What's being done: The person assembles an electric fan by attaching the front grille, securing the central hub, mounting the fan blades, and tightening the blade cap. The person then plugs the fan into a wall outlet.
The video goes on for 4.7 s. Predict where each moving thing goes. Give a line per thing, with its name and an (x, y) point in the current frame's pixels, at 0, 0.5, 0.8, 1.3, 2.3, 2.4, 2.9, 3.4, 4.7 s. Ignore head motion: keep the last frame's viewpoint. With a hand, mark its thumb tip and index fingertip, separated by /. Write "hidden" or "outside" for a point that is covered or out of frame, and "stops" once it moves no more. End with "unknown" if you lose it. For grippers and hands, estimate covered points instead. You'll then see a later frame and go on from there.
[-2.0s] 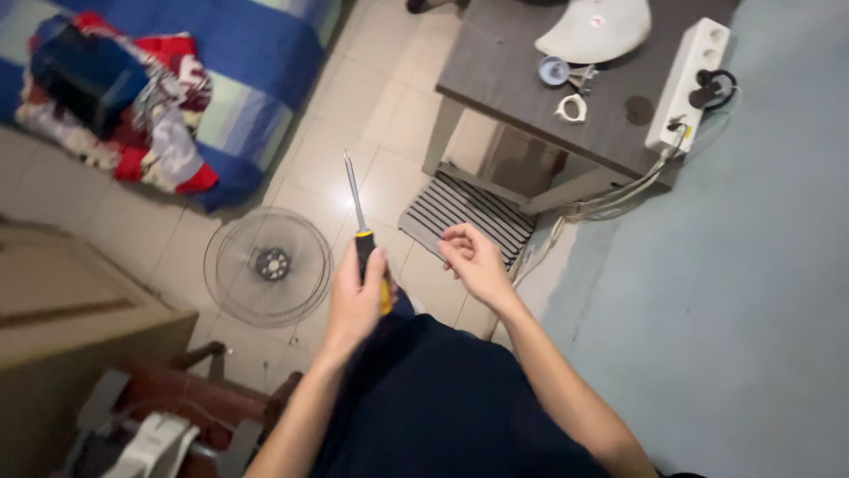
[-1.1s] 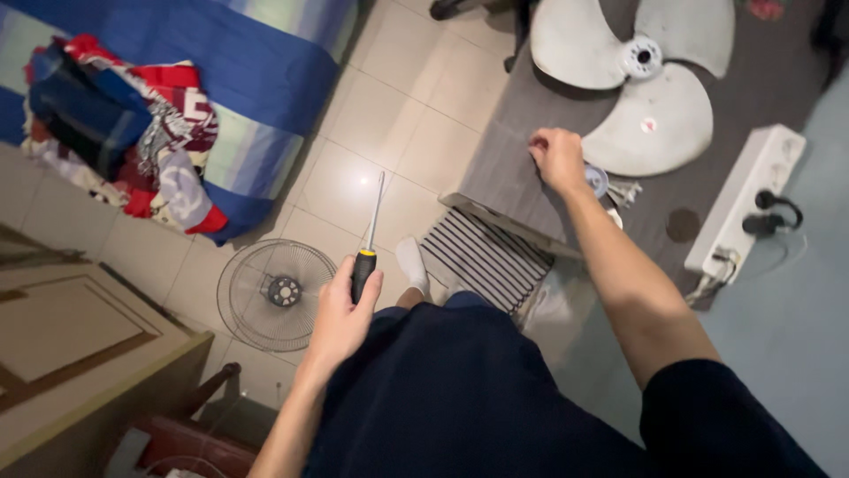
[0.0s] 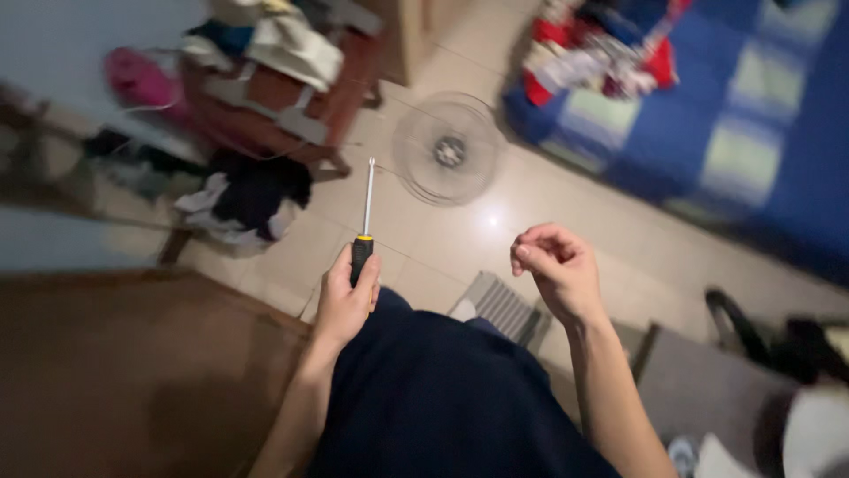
black and yellow screwdriver: (363, 239) (167, 204) (115, 166) (109, 113) (65, 39) (71, 42) (65, 30) (69, 34) (181, 12)
small metal screw: (516, 244) (179, 137) (131, 77) (153, 13) outside outside outside outside hidden
left hand: (379, 255)/(375, 268) (176, 221)/(177, 226) (126, 179)/(126, 187) (122, 122)/(122, 137) (69, 49)/(70, 59) (73, 52)/(70, 62) (66, 39)/(63, 54) (67, 43)/(66, 56) (191, 61)/(172, 25)
right hand: (523, 250)/(523, 241) (296, 163)/(298, 155) (253, 115)/(255, 109) (224, 50)/(224, 48) (202, 47)/(203, 51) (202, 46)/(203, 49) (203, 49)/(207, 52) (202, 47)/(203, 49) (186, 25)/(202, 16)

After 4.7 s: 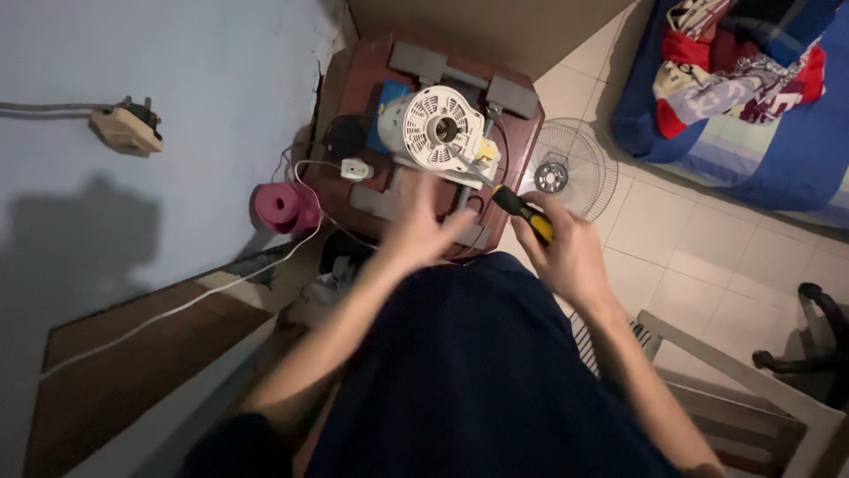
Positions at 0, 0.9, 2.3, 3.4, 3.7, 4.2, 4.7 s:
black and yellow screwdriver: (501, 194) (485, 177) (477, 153) (475, 159) (480, 158) (471, 157) (465, 163)
left hand: (470, 215)/(437, 163) (441, 179)/(426, 94) (446, 174)/(430, 155) (472, 164)/(493, 156) (469, 159)/(491, 156) (468, 158)/(488, 154) (462, 148)/(490, 151)
right hand: (518, 219)/(527, 197) (500, 196)/(507, 176) (500, 132)/(540, 164) (504, 176)/(516, 142) (498, 176)/(508, 154) (490, 183)/(500, 139) (482, 198)/(476, 172)

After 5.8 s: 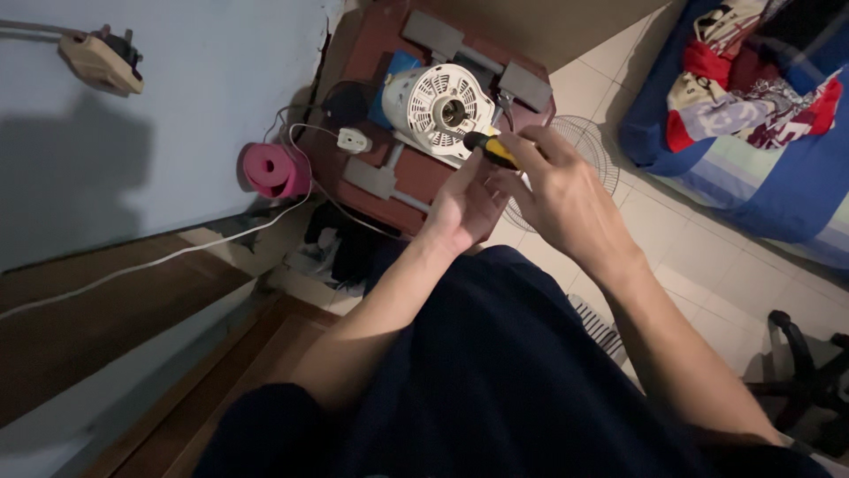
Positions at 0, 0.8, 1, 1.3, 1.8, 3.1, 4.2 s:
black and yellow screwdriver: (480, 142) (483, 148) (476, 148) (474, 141) (478, 144) (622, 377) outside
left hand: (475, 151)/(496, 146) (419, 148)/(454, 71) (439, 164)/(456, 67) (434, 165)/(451, 66) (432, 164)/(456, 63) (601, 316)/(590, 313) outside
right hand: (502, 182)/(504, 141) (492, 156)/(516, 156) (486, 174)/(496, 134) (476, 144)/(491, 144) (480, 155)/(510, 158) (637, 407)/(620, 400) outside

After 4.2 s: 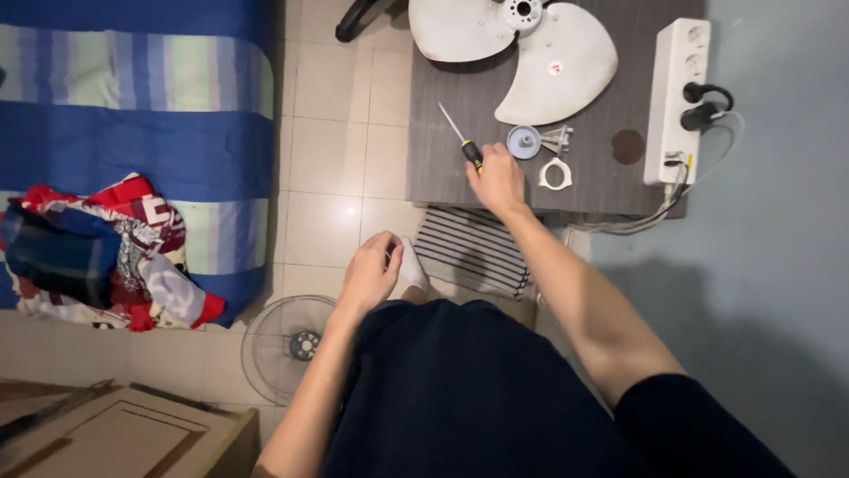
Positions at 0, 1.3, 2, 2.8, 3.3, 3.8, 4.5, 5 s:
black and yellow screwdriver: (467, 145) (408, 163) stops
round wire fan grille: (302, 348) (302, 348) (302, 348) (245, 343) (212, 401) outside outside outside
left hand: (400, 246)/(397, 247) (298, 443)/(308, 444) (282, 427)/(284, 429) (237, 408)/(236, 408) outside outside outside outside
right hand: (469, 165)/(483, 159) (357, 317)/(361, 314) (290, 333)/(295, 327) (255, 285)/(260, 283) (208, 323)/(215, 314) outside outside outside

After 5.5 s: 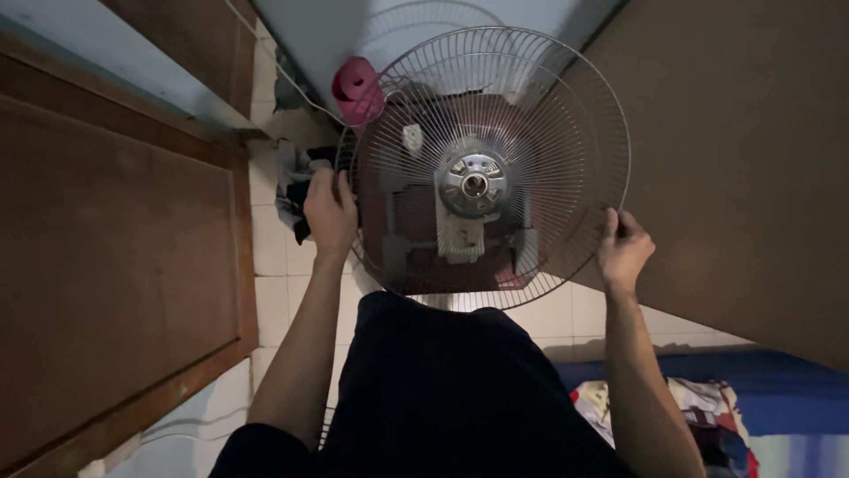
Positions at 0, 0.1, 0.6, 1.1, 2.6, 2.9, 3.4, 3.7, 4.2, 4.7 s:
round wire fan grille: (476, 181) (475, 182) (476, 184) (471, 182) (523, 228) (497, 335) stops
left hand: (343, 173)/(336, 184) (342, 172)/(336, 183) (345, 180)/(339, 190) (342, 179)/(337, 187) (494, 273)/(502, 244) (476, 394)/(465, 381) outside outside outside outside
right hand: (610, 210)/(613, 213) (610, 211)/(609, 214) (612, 203)/(610, 206) (604, 198)/(605, 204) (541, 330)/(563, 317) outside outside outside outside outside

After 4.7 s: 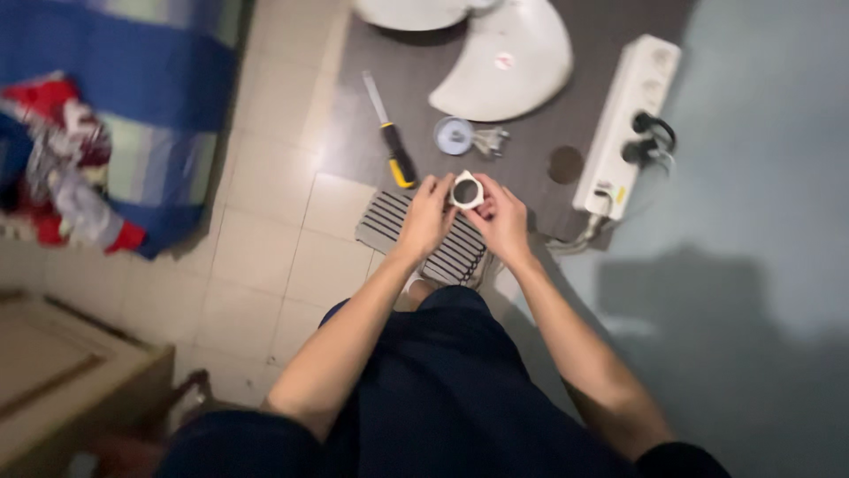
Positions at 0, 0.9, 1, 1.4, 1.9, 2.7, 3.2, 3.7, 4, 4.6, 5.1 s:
white plastic ring nut: (466, 191) outside outside outside outside outside outside outside outside outside outside
left hand: (456, 208)/(453, 173) outside outside outside outside outside outside outside outside outside outside
right hand: (464, 210)/(475, 177) outside outside outside outside outside outside outside outside outside outside

